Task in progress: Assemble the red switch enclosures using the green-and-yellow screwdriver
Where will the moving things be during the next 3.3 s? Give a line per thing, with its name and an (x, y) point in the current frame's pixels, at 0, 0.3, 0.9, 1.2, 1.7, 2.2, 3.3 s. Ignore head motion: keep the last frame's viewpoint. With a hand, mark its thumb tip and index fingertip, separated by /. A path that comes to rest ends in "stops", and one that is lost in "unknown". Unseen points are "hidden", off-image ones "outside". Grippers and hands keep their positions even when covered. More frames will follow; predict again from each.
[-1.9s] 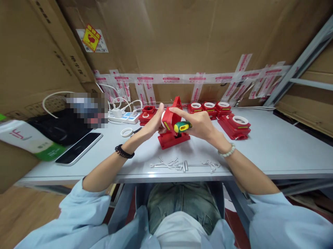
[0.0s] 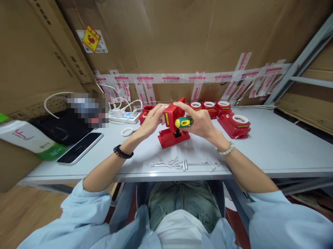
green-and-yellow screwdriver: (184, 122) (179, 129) (190, 115) (185, 122) (184, 123) (191, 117) (202, 101)
red switch enclosure cover with yellow label: (174, 115) (174, 114) (179, 110) (176, 114) (175, 114) (178, 109) (173, 131)
white plastic ring: hidden hidden (171, 108) hidden hidden hidden (121, 134)
left hand: (166, 105)/(170, 109) (168, 106)/(165, 118) (171, 116)/(173, 100) (167, 103)/(169, 115) (134, 123)/(128, 122) (150, 126)/(149, 105) (172, 141)/(168, 124)
right hand: (179, 122)/(174, 104) (182, 122)/(168, 113) (182, 122)/(181, 97) (179, 123)/(175, 103) (179, 122)/(174, 104) (175, 127)/(178, 97) (189, 101)/(194, 98)

